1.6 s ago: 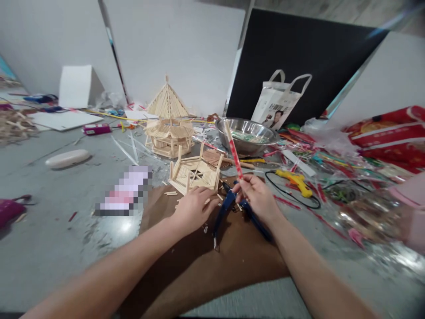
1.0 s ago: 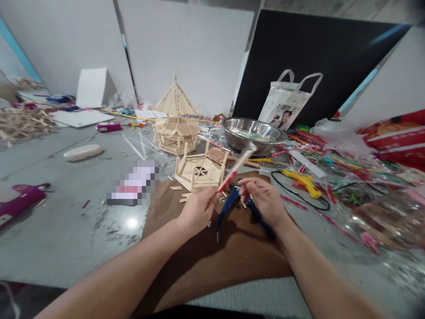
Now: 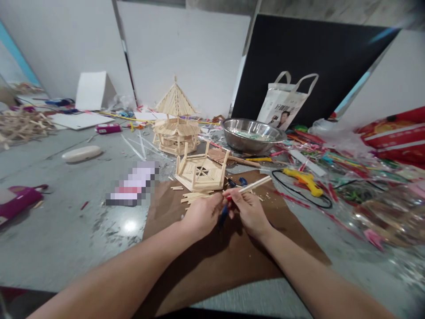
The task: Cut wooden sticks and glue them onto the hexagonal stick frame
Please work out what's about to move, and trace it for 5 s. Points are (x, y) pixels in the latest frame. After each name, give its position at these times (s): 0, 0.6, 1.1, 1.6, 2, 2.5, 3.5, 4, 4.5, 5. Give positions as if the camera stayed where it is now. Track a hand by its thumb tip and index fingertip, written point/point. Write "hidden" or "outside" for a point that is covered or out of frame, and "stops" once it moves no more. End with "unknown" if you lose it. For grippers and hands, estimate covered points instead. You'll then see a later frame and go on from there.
blue-handled cutter: (232, 191) (232, 191) (232, 191) (232, 191) (232, 191) (232, 191) (242, 195) (238, 197) (272, 190) (278, 184)
red and clear chopstick wrapper: (231, 197) (236, 195) (223, 183) (231, 181) (232, 184) (232, 199) hidden hidden hidden hidden
wooden chopstick: (247, 187) (262, 183) (292, 172) (249, 175) (244, 175) stops
wooden chopstick: (248, 189) (263, 185) (293, 176) (255, 179) stops
left hand: (223, 202)/(222, 210) (225, 201)/(219, 211) (215, 190)/(214, 193) (218, 190)/(223, 189) (220, 197)/(223, 193) (223, 204)/(227, 202) (221, 205)/(219, 208) (225, 209)/(221, 211) (221, 204)/(214, 210) (219, 206)/(214, 207)
right hand: (232, 191)/(224, 196) (290, 165)/(273, 174) (334, 171)/(315, 174) (254, 184)/(246, 179) (261, 192)/(245, 185) (239, 192)/(232, 186) (249, 191)/(237, 186) (236, 208)/(224, 200) (258, 187)/(256, 185) (272, 184)/(266, 179)

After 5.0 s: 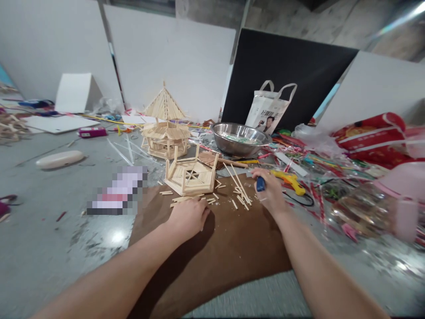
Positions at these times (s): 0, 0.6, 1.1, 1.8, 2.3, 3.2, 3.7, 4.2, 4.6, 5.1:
wooden chopstick: (234, 181) (234, 181) (233, 182) (235, 178) (245, 156) (222, 180) (220, 181) (208, 183) (204, 185) (204, 184)
wooden chopstick: (240, 183) (248, 170) (237, 175) stops
left hand: (209, 209)/(204, 210) (208, 209)/(202, 211) (208, 209)/(203, 212) (208, 208)/(205, 210) (196, 182)/(198, 183) (192, 180)/(192, 190) (192, 180)/(194, 191) (170, 176)/(172, 172) (177, 188)/(183, 182) (179, 188)/(186, 182)
right hand: (259, 184)/(253, 180) (255, 189)/(245, 189) (239, 187)/(244, 194) (244, 184)/(246, 188) (265, 167)/(265, 170) (249, 175)/(248, 177) (242, 177)/(239, 178) (242, 179)/(242, 179) (240, 179)/(239, 180) (240, 180)/(238, 180)

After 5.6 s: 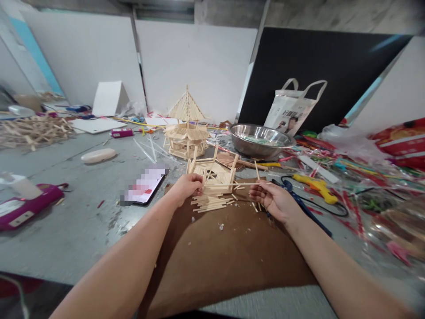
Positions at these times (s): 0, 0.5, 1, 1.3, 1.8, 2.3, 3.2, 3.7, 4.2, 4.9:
blue-handled cutter: (290, 191) (290, 191) (290, 191) (290, 191) (290, 191) (290, 191) (290, 191) (290, 196) (287, 190) (267, 170)
wooden chopstick: (234, 184) (234, 183) (235, 183) (235, 184) (236, 207) (227, 216) (222, 203) (208, 205) (208, 205) (225, 209)
left hand: (202, 189)/(205, 184) (202, 188)/(203, 183) (204, 187)/(203, 182) (206, 188)/(204, 184) (205, 188)/(204, 185) (206, 188)/(204, 186) (238, 208)/(236, 200) (227, 200)/(225, 203) (228, 200)/(223, 204) (241, 210)/(231, 215)
right hand: (260, 184)/(258, 183) (260, 184)/(259, 183) (262, 184)/(261, 184) (261, 184)/(261, 184) (260, 190)/(261, 189) (249, 200)/(250, 201) (243, 195)/(243, 192) (295, 195)/(301, 200) (296, 197)/(301, 204) (267, 188)/(271, 189)

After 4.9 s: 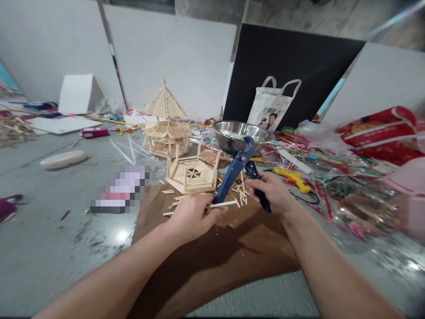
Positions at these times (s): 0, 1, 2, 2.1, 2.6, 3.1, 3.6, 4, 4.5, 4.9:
blue-handled cutter: (242, 165) (241, 174) (227, 189) (226, 190) (228, 190) (226, 191) (227, 190) (226, 190) (224, 189) (243, 212)
wooden chopstick: (206, 207) (209, 213) (196, 198) (196, 198) (196, 197) (194, 199) (196, 199) (194, 199) (193, 197) (197, 208)
left hand: (221, 207)/(212, 212) (217, 212)/(213, 210) (209, 192)/(205, 201) (210, 192)/(206, 201) (209, 192)/(207, 199) (209, 193)/(207, 200) (209, 192)/(213, 186) (210, 192)/(213, 188) (208, 189)/(211, 187) (214, 206)/(213, 203)
right hand: (246, 182)/(250, 184) (235, 185)/(237, 172) (233, 204)/(224, 180) (232, 205)/(223, 181) (233, 204)/(224, 182) (231, 203)/(224, 182) (231, 203)/(225, 182) (231, 204)/(224, 182) (231, 204)/(224, 188) (246, 224)/(247, 227)

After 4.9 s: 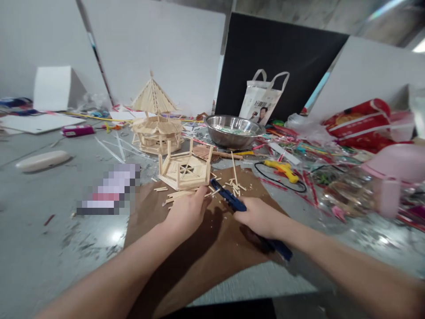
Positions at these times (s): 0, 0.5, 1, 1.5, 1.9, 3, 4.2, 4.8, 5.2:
blue-handled cutter: (236, 204) (236, 210) (235, 211) (235, 211) (235, 210) (250, 204) (238, 208) (237, 215) (236, 214)
left hand: (208, 200)/(207, 198) (205, 208)/(206, 207) (205, 209)/(207, 206) (203, 209)/(208, 207) (204, 209)/(205, 207) (206, 196)/(206, 199) (211, 194)/(214, 200) (211, 202)/(212, 209) (209, 204)/(209, 207)
right hand: (239, 215)/(240, 218) (237, 222)/(242, 228) (235, 221)/(241, 227) (236, 221)/(241, 229) (233, 221)/(239, 228) (248, 214)/(251, 217) (238, 218)/(239, 218) (239, 231)/(241, 233) (232, 225)/(237, 231)

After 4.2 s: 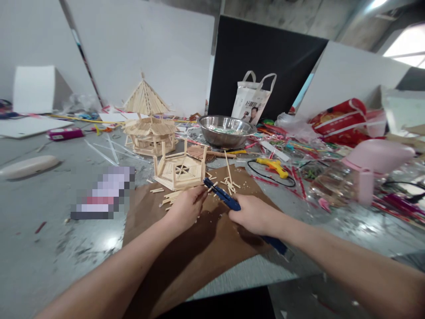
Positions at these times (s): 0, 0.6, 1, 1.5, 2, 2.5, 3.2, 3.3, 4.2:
left hand: (207, 192)/(210, 198) (207, 199)/(208, 206) (205, 202)/(206, 204) (203, 203)/(203, 206) stops
right hand: (233, 213)/(234, 213) (235, 225)/(236, 228) (228, 220)/(233, 225) (225, 216)/(234, 224) (226, 216)/(235, 226) (227, 217)/(234, 226) (226, 216)/(233, 224) (225, 216)/(233, 224) (229, 218)/(231, 225)

